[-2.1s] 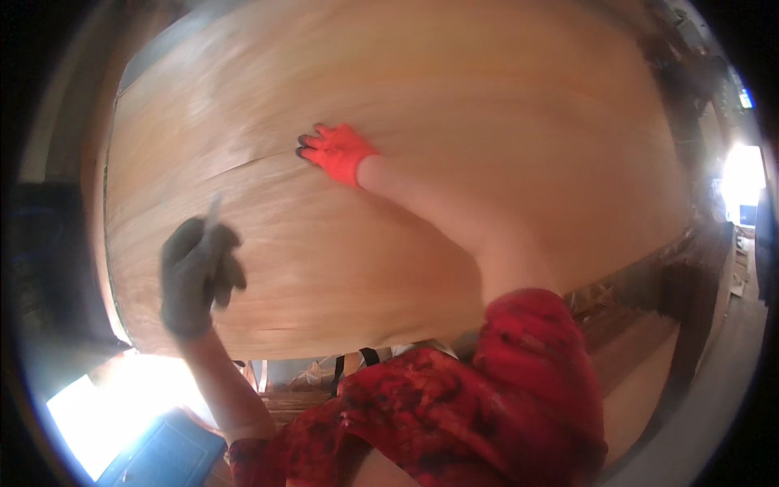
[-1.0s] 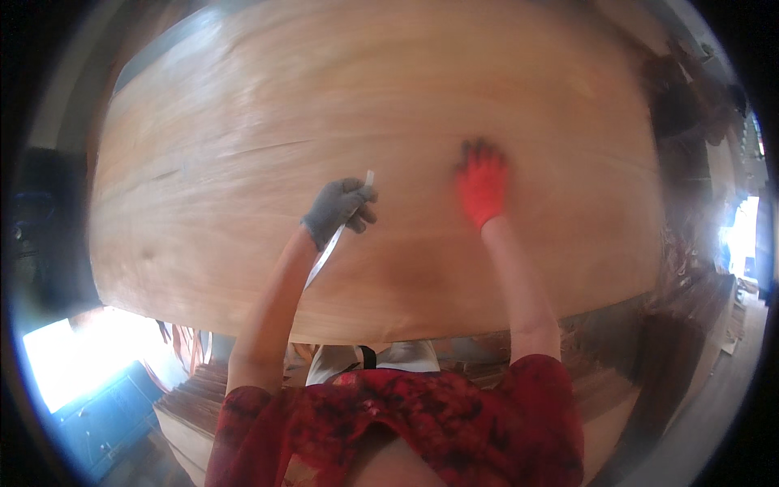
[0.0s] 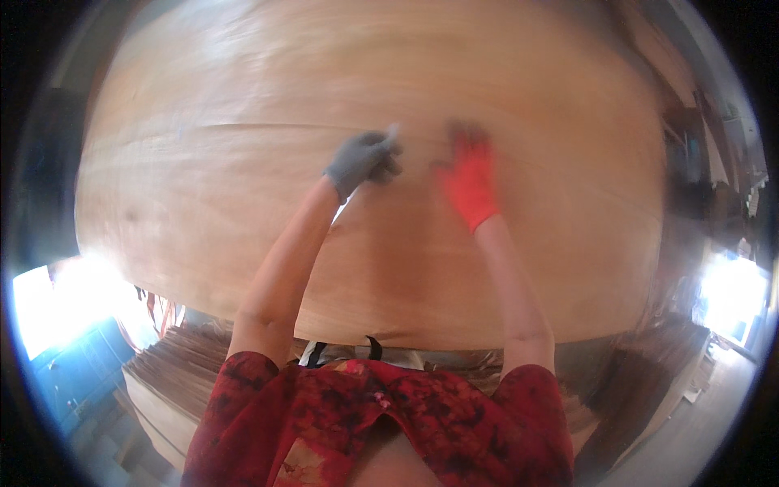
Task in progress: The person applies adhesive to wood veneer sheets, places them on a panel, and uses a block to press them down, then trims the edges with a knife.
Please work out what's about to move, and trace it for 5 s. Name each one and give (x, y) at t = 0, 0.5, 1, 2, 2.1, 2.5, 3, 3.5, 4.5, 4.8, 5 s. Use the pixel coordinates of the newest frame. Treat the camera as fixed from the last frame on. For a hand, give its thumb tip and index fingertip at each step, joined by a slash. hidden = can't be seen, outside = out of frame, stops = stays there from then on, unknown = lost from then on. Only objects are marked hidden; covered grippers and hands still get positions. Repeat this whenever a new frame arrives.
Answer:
white paper tape strip: (341, 209) (351, 203) (345, 199) (343, 227) (332, 213) (329, 213) (330, 245) (263, 324) (392, 381) (454, 398) (486, 387)
left hand: (394, 141)/(397, 150) (389, 131)/(391, 150) (379, 126)/(382, 144) (360, 153)/(366, 157) (360, 146)/(365, 150) (352, 155)/(356, 161) (344, 189)/(345, 198) (198, 333)/(194, 336) (293, 413)/(291, 413) (462, 397)/(452, 392) (487, 367)/(482, 366)
right hand: (435, 164)/(454, 123) (407, 154)/(397, 123) (401, 156)/(398, 113) (404, 168)/(382, 148) (401, 169)/(377, 148) (378, 165)/(353, 136) (379, 186)/(360, 172) (394, 195)/(374, 180) (564, 294)/(580, 280) stops

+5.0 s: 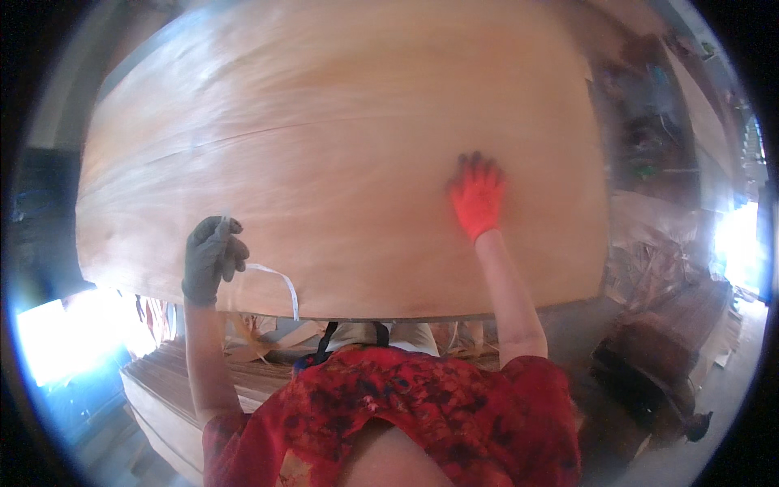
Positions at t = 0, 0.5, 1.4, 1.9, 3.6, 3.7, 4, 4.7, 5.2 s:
white paper tape strip: (258, 267) (283, 249) (342, 204) (383, 171) (333, 193) (332, 194) (335, 194) (281, 126) (456, 156)
left hand: (223, 220)/(235, 230) (261, 198)/(273, 207) (375, 138)/(373, 155) (424, 113)/(424, 123) (337, 129)/(340, 133) (334, 130)/(337, 134) (333, 132)/(336, 139) (274, 131)/(289, 147) (423, 159)/(426, 170)
right hand: (452, 183)/(466, 157) (454, 189)/(468, 161) (460, 153)/(465, 104) (455, 150)/(455, 101) (431, 146)/(421, 123) (432, 146)/(422, 123) (390, 130)/(370, 111) (360, 135)/(344, 121) (527, 157)/(536, 115)

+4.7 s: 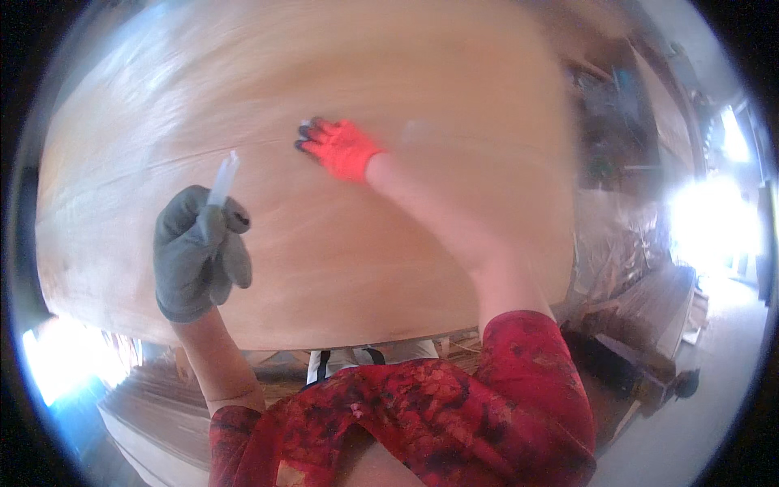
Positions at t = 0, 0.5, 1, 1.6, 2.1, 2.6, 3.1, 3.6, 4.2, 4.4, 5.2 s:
white paper tape strip: (222, 185) (427, 187) (449, 159) (383, 206) (388, 200) (451, 154) (444, 180) (454, 182) (473, 193) (463, 191) (442, 206)
left hand: (214, 194)/(235, 209) (392, 196)/(395, 206) (463, 151)/(459, 159) (471, 148)/(467, 157) (470, 139)/(460, 119) (457, 149)/(436, 135) (444, 184)/(443, 189) (450, 220)/(442, 214) (429, 199)/(421, 193) (437, 167)/(450, 184) (450, 175)/(448, 181)
right hand: (314, 157)/(296, 141) (496, 170)/(508, 127) (465, 171)/(472, 134) (473, 170)/(478, 133) (466, 173)/(475, 129) (455, 174)/(455, 132) (461, 175)/(456, 140) (469, 169)/(466, 138) (486, 207)/(463, 205) (490, 212)/(462, 209) (481, 171)/(483, 134)

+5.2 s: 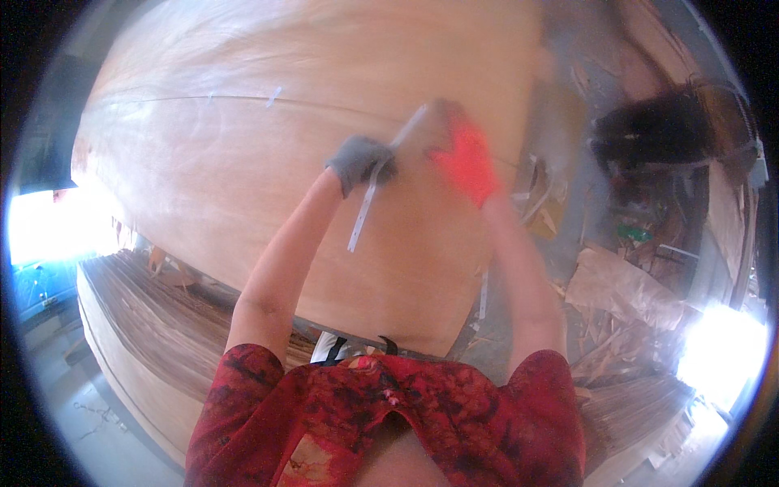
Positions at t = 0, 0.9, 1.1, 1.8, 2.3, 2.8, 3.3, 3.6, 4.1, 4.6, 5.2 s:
white paper tape strip: (372, 183) (371, 185) (362, 131) (454, 156) (477, 158) (465, 161) (457, 183) (464, 185) (471, 192) (469, 201) (460, 213)
left hand: (392, 150)/(391, 158) (393, 154)/(387, 163) (359, 145)/(351, 152) (462, 160)/(457, 164) (483, 160)/(483, 168) (471, 159)/(470, 167) (451, 213)/(441, 215) (441, 224)/(439, 214) (456, 233)/(453, 219) (469, 180)/(471, 188) (471, 188)/(472, 194)
right hand: (423, 152)/(439, 106) (420, 156)/(408, 130) (416, 155)/(405, 129) (494, 179)/(507, 137) (486, 175)/(501, 134) (483, 176)/(486, 144) (483, 176)/(483, 146) (495, 169)/(488, 141) (465, 218)/(454, 203) (494, 224)/(465, 209) (486, 177)/(485, 152)

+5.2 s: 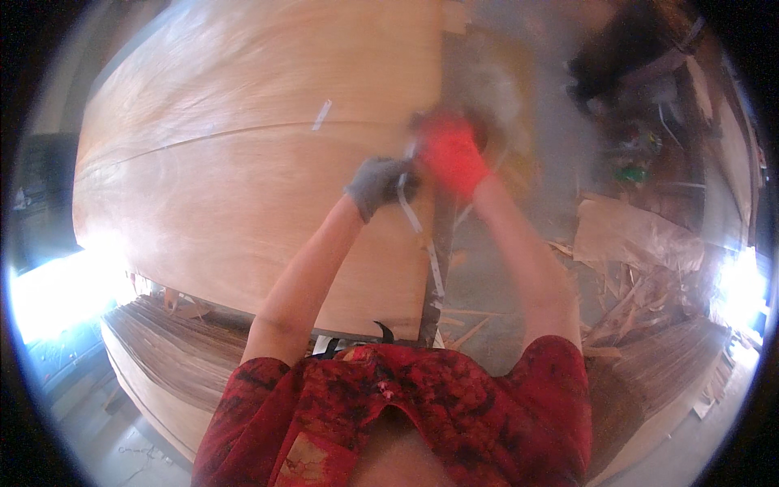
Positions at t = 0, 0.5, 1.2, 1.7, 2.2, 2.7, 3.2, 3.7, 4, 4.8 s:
white paper tape strip: (403, 195) (345, 199) (423, 178) (414, 145) (224, 265) (207, 290) (215, 267) (200, 282) (167, 313) (522, 268)
left hand: (406, 167)/(412, 173) (371, 165)/(373, 174) (421, 137)/(428, 141) (408, 164)/(408, 171) (222, 250)/(233, 243) (206, 296)/(212, 295) (216, 268)/(220, 265) (205, 283)/(208, 280) (172, 320)/(173, 309) (517, 294)/(515, 265)
right hand: (422, 152)/(415, 126) (449, 145)/(455, 116) (450, 147)/(443, 122) (442, 153)/(425, 132) (443, 140)/(429, 115) (369, 303)/(365, 270) (378, 290)/(380, 254) (390, 299)/(400, 265) (393, 315)/(403, 283) (601, 309)/(610, 288)

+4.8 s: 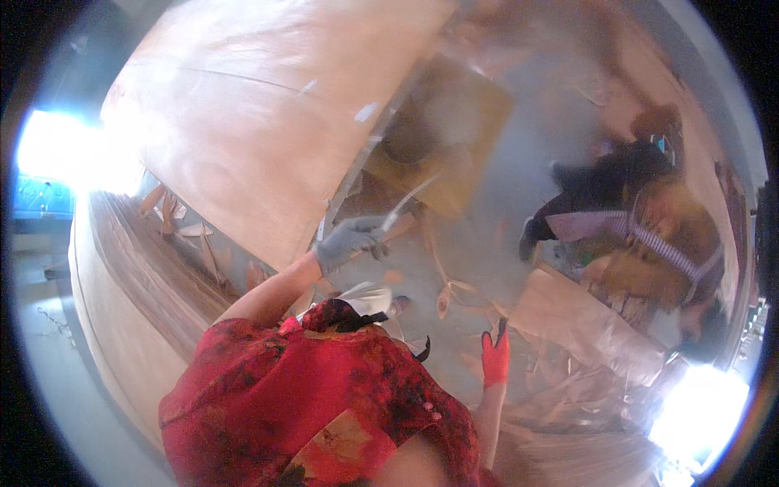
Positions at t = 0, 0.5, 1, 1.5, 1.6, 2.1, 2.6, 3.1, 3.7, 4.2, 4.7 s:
white paper tape strip: (389, 222) (483, 164) (505, 90) (534, 53) (535, 43) outside outside outside outside outside outside
left hand: (375, 239)/(386, 220) (484, 168)/(488, 155) (504, 95)/(488, 83) (425, 37)/(408, 27) (409, 33)/(389, 24) (419, 31)/(399, 22) (416, 45)/(394, 35) outside outside outside outside
right hand: (486, 331)/(503, 315) (495, 186)/(484, 183) (510, 86)/(504, 80) (540, 59)/(536, 51) (547, 56)/(543, 49) outside outside outside outside outside outside

